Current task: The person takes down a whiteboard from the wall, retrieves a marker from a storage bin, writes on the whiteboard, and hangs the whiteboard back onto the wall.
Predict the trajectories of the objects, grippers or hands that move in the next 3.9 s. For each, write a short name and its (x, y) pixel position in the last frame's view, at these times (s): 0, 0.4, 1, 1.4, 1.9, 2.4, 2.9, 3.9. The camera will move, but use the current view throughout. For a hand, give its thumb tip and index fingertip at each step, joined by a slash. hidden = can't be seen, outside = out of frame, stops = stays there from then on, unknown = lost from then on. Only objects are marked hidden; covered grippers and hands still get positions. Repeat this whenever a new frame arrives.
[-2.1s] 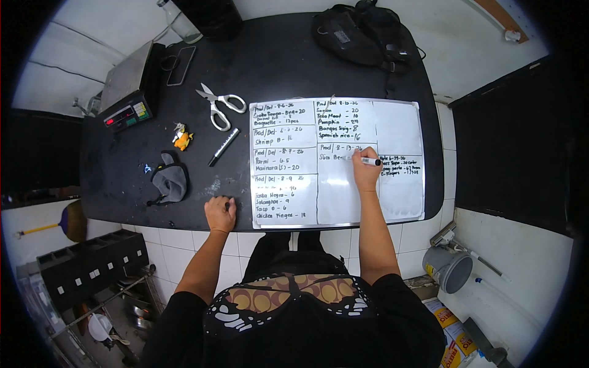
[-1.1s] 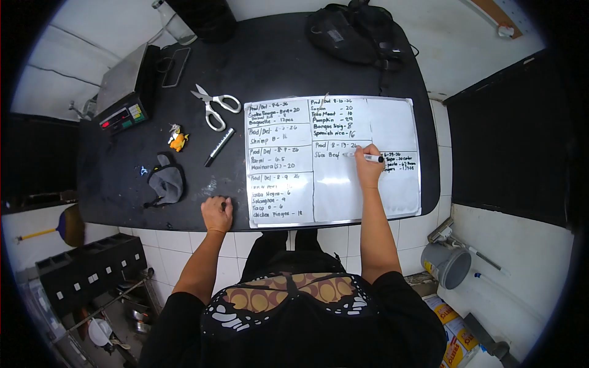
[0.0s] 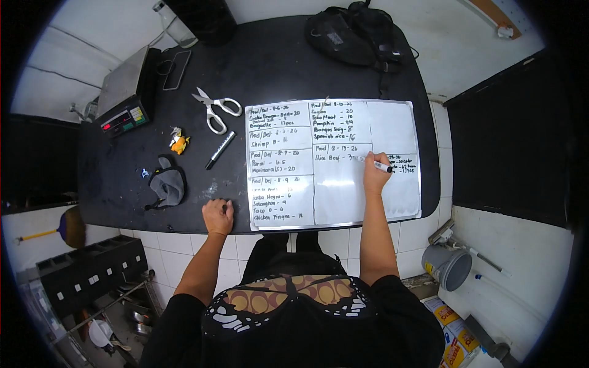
white marker with black end: (380, 166) (381, 165) (386, 159) (390, 159) (389, 160) (409, 177) (404, 246) (363, 168)
right hand: (368, 153)/(371, 163) (369, 152)/(372, 164) (379, 147)/(380, 159) (381, 146)/(382, 160) (382, 146)/(383, 159) (409, 170)/(406, 166) (412, 239)/(407, 239) (360, 156)/(365, 167)

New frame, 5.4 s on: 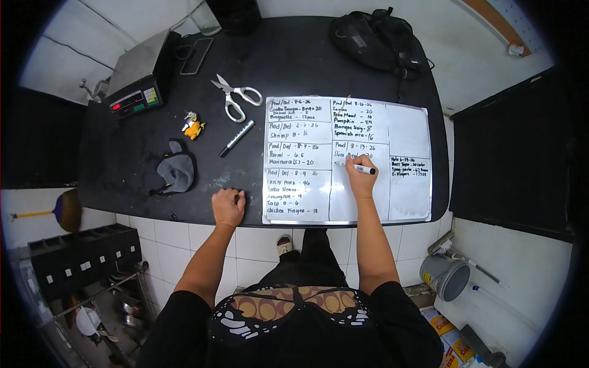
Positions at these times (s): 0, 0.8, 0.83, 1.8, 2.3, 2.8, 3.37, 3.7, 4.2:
white marker with black end: (363, 168) (363, 167) (362, 167) (366, 168) (368, 168) (372, 167) stops
right hand: (348, 159)/(352, 167) (347, 157)/(352, 166) (347, 157)/(352, 165) (351, 158)/(356, 167) (354, 158)/(358, 168) (357, 157)/(362, 167) (359, 157)/(363, 167) (363, 156)/(366, 166) (364, 158)/(367, 167)

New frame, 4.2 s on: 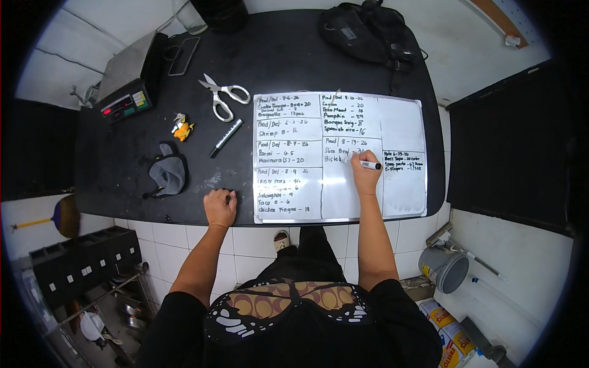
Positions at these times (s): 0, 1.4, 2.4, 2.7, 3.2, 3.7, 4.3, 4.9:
white marker with black end: (368, 164) (386, 166) (392, 194) (319, 257) (278, 312) (268, 348) (264, 242) (245, 189)
black marker cap: (227, 199) (227, 199) (229, 209) (250, 251) (243, 293) (236, 341) hidden hidden
left hand: (234, 193)/(230, 198) (234, 193)/(230, 198) (241, 205)/(240, 209) (255, 256)/(260, 255) (255, 314)/(263, 311) (258, 349)/(250, 332) (264, 248)/(258, 242) (254, 199)/(256, 206)
right hand: (355, 154)/(359, 164) (373, 155)/(376, 164) (384, 185)/(386, 188) (319, 248)/(313, 249) (268, 312)/(269, 313) (265, 352)/(262, 341) (330, 278)/(337, 259) (423, 201)/(432, 197)

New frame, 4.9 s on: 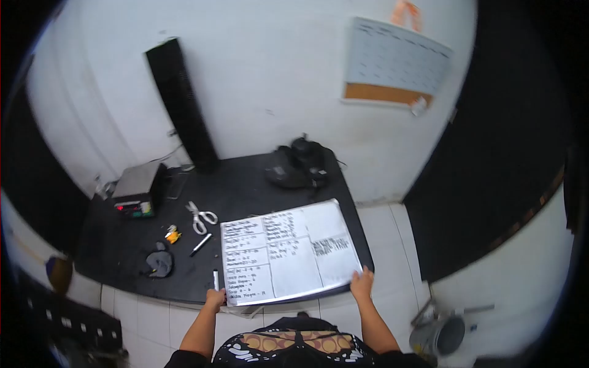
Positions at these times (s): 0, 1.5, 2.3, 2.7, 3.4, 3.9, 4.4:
whiteboard with handwritten lists: (288, 253) (271, 242) (235, 109) (207, 91) (160, 128) (159, 141) (170, 146)
white marker with black end: (216, 281) (191, 280) (190, 294) (192, 296) (192, 296) (190, 295) (189, 286)
left hand: (223, 289)/(225, 294) (202, 281)/(207, 278) (194, 293)/(197, 294) (195, 294)/(198, 296) (195, 294)/(197, 295) (194, 293)/(197, 295) (189, 282)/(190, 284)
right hand: (354, 272)/(364, 268) (313, 283)/(312, 272) (174, 81)/(174, 72) (172, 78)/(166, 73) (180, 130)/(177, 128) (191, 143)/(186, 140) (217, 152)/(213, 149)

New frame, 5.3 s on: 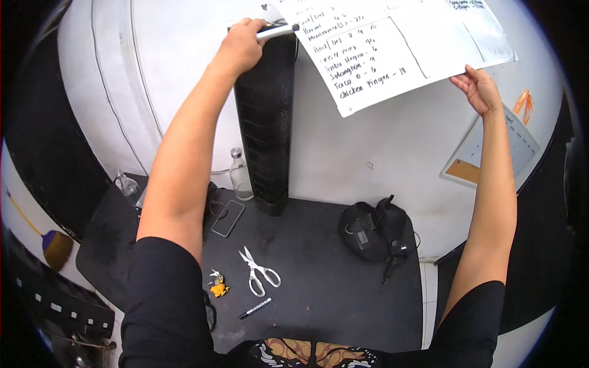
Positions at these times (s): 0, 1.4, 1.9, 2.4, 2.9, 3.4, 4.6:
whiteboard with handwritten lists: (391, 37) (344, 77) stops
white marker with black end: (274, 32) hidden hidden hidden (237, 227) (246, 226) (267, 313)
smartphone: (227, 218) (227, 218) (227, 218) (227, 218) (227, 218) (235, 218) (233, 230)
right hand: (467, 64)/(458, 64) (349, 138)/(345, 140) unknown

